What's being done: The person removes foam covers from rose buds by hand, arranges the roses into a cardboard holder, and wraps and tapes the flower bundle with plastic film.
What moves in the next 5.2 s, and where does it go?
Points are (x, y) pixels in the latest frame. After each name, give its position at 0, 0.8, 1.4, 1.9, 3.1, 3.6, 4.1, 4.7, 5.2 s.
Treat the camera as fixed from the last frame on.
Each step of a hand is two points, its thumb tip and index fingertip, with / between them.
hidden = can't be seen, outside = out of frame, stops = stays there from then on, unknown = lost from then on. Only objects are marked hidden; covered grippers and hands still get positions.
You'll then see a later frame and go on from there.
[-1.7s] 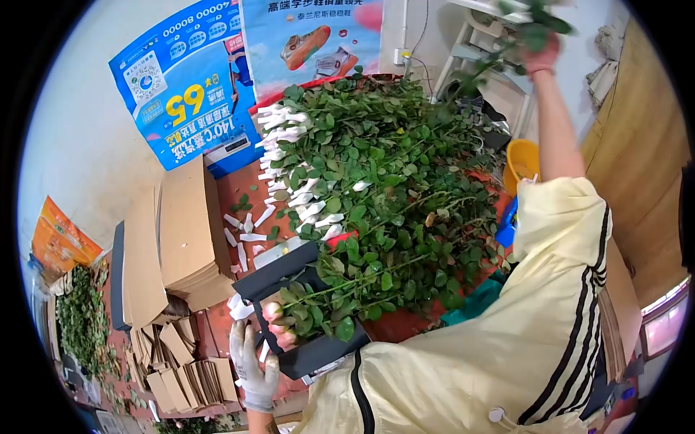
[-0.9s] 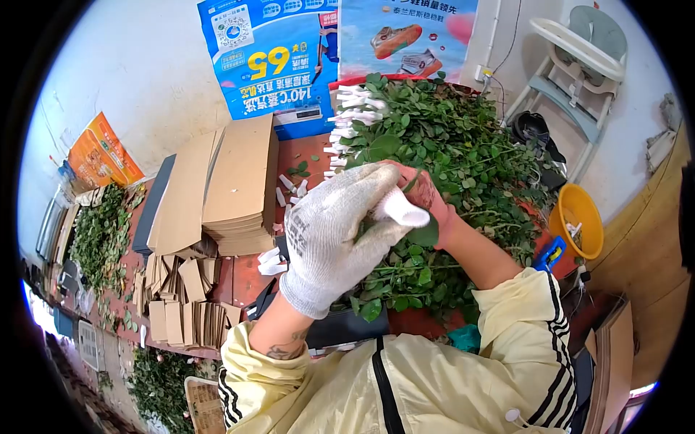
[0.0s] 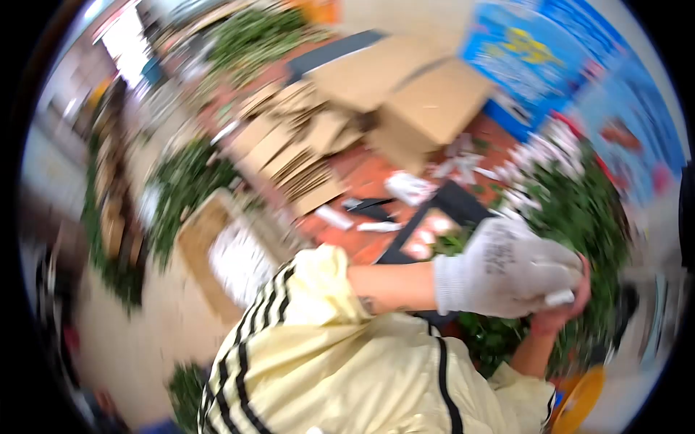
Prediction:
pink rose with leafy stem: hidden (558, 261) (550, 293) (533, 274) (544, 312) (547, 311) hidden (451, 221) (440, 220)
left hand: (557, 293)/(562, 285) (469, 235)/(481, 176) (554, 300)/(578, 278) (555, 293)/(590, 261) (547, 327)/(578, 290) (553, 319)/(575, 295) (450, 218)/(465, 189) (432, 270)/(442, 239) (432, 272)/(444, 241)
right hand: (547, 283)/(577, 270) (551, 265)/(573, 246) (535, 287)/(561, 264) (532, 295)/(558, 274) (530, 295)/(542, 279) (531, 302)/(552, 292) (631, 256)/(645, 242) (472, 243)/(470, 235) (457, 245)/(457, 239)

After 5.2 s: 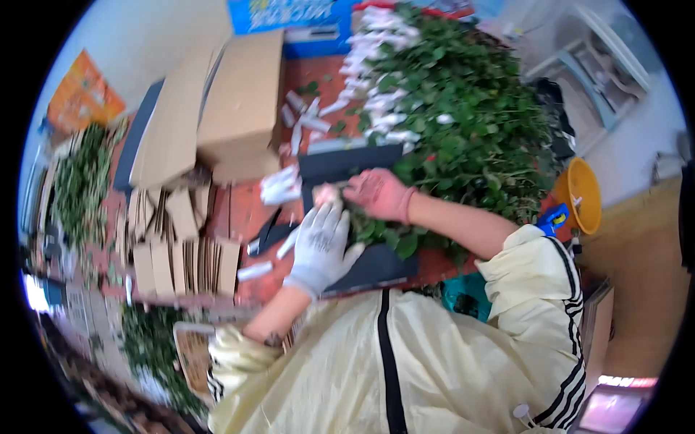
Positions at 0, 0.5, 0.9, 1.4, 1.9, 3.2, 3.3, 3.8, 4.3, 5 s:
pink rose with leafy stem: hidden hidden hidden hidden (413, 25) (627, 68) (581, 86) (523, 154) (516, 177) (474, 154)
white foam bud cover: hidden hidden hidden hidden (409, 24) (628, 78) (572, 101) (553, 183) (554, 281) hidden
left hand: (359, 248)/(344, 213) (359, 239)/(341, 197) (365, 239)/(341, 200) (363, 238)/(341, 198) (367, 233)/(343, 196) (357, 240)/(343, 196) (359, 238)/(345, 189) (539, 180)/(571, 139) (556, 281)/(566, 258) (255, 301)/(218, 268)
right hand: (360, 201)/(355, 195) (401, 116)/(388, 96) (429, 35)/(428, 32) (470, 14)/(472, 18) (428, 33)/(424, 34) (606, 56)/(613, 51) (559, 68)/(573, 54) (476, 144)/(497, 98) (483, 156)/(490, 136) (442, 152)/(465, 114)

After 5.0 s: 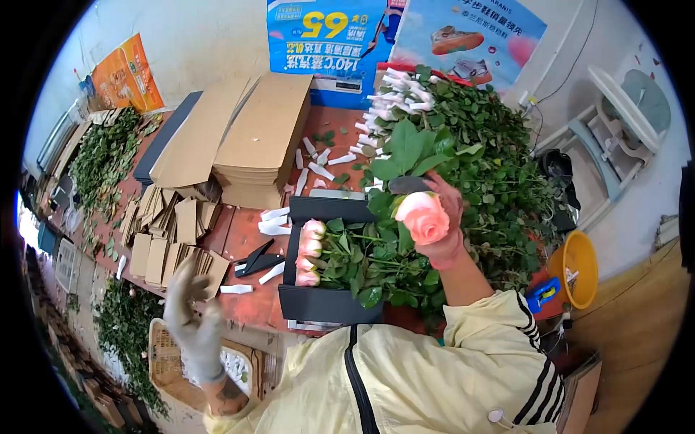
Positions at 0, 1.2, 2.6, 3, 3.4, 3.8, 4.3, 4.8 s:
pink rose with leafy stem: (424, 218) (323, 199) (312, 225) stops
black corrugated wrapper with plastic film: (331, 260) (331, 260) (331, 260) (320, 258) (318, 252) stops
left hand: (209, 298)/(189, 262) (328, 267)/(320, 239) (278, 260)/(277, 235) (292, 281)/(296, 244) (275, 274)/(275, 251) (286, 273)/(291, 238) (295, 279)/(295, 236) (287, 266)/(290, 259)
right hand: (399, 214)/(417, 178) (369, 209)/(360, 197) (324, 311)/(322, 288) (325, 310)/(321, 292) (328, 307)/(323, 292) stops

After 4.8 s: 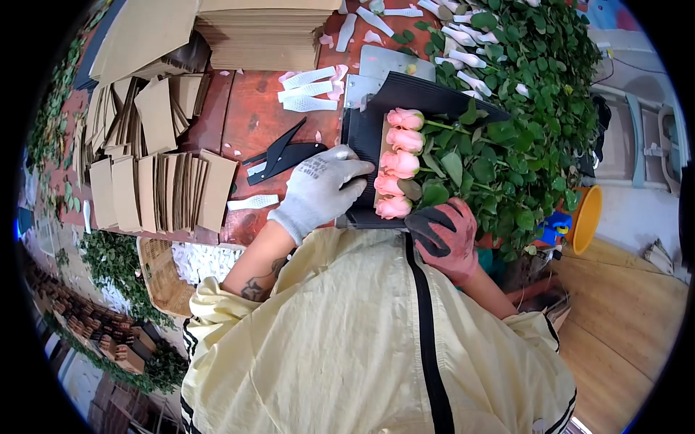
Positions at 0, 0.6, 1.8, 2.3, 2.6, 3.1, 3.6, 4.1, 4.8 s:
black corrugated wrapper with plastic film: (400, 152) (401, 149) (417, 157) stops
left hand: (364, 185)/(367, 172) (379, 162)/(364, 163) (347, 158)/(343, 145) (394, 204)/(410, 187) (399, 187)/(399, 179) (393, 189)/(402, 181) (412, 224)/(408, 194) (403, 226)/(401, 192) (418, 230)/(411, 178)
right hand: (420, 239)/(422, 224) (419, 238)/(420, 223) (443, 238)/(444, 211) (421, 218)/(430, 203) (424, 211)/(429, 203) (420, 213)/(426, 201) (438, 205)/(441, 180) (421, 177)/(426, 167) (424, 166)/(428, 141)

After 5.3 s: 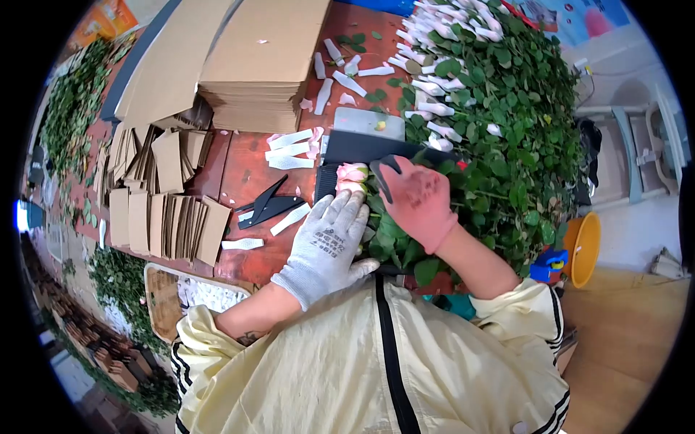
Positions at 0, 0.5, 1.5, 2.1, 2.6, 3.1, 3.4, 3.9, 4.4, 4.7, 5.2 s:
black corrugated wrapper with plastic film: (367, 197) (367, 197) (367, 197) (367, 197) (367, 197) (372, 202) (373, 209) (379, 237) (391, 239) (387, 246) (386, 230)
small brown cardboard piece: hidden hidden hidden (383, 217) (365, 205) (364, 234) (364, 234) (364, 234) hidden hidden hidden
left hand: (372, 263)/(364, 206) (350, 250)/(343, 210) (169, 180)/(140, 158) (296, 218)/(299, 190) (366, 240)/(376, 211) (362, 251)/(370, 219) (372, 231)/(382, 202) (368, 225)/(388, 196) (372, 215)/(378, 206) (376, 219)/(375, 201) (371, 211)/(376, 195)
right hand: (384, 192)/(380, 168) (386, 199)/(381, 178) (424, 265)/(423, 221) (409, 222)/(406, 219) (390, 216)/(400, 210) (407, 205)/(405, 194) (402, 215)/(397, 207) (402, 317)/(409, 298) (445, 291)/(418, 259) (449, 276)/(424, 261) (456, 274)/(484, 257)

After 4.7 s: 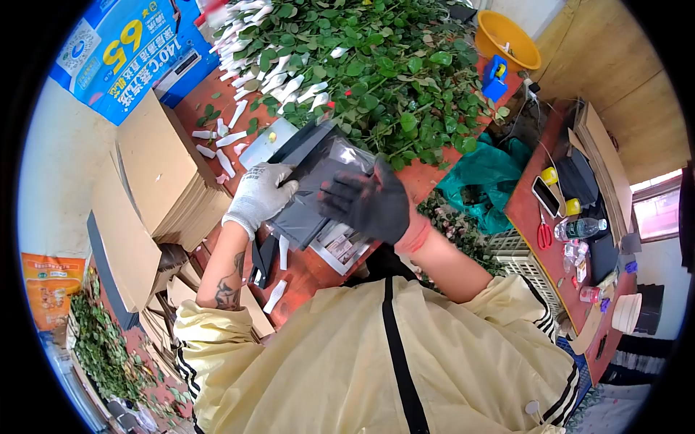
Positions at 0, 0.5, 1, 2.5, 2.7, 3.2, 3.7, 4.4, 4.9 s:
black corrugated wrapper with plastic film: (320, 190) (320, 184) (316, 181) (308, 191) (309, 189) (305, 183) (309, 185) stops
black plier stapler: (262, 259) (262, 259) (262, 259) hidden hidden hidden (262, 237) (249, 253) (256, 244)
left hand: (298, 184)/(291, 176) (294, 184)/(290, 173) (294, 183)/(290, 175) (281, 185)/(274, 185) (280, 184)/(273, 183) (275, 184)/(266, 171) (273, 245)/(248, 227) (266, 269)/(229, 268) (271, 269)/(245, 258)
right hand: (384, 159)/(345, 170) (398, 154)/(401, 122) (385, 137)/(391, 105) (295, 171)/(291, 160) (294, 170)/(291, 159) (282, 193)/(275, 177) (276, 190)/(283, 176) (274, 189)/(283, 178) (271, 186)/(280, 173)

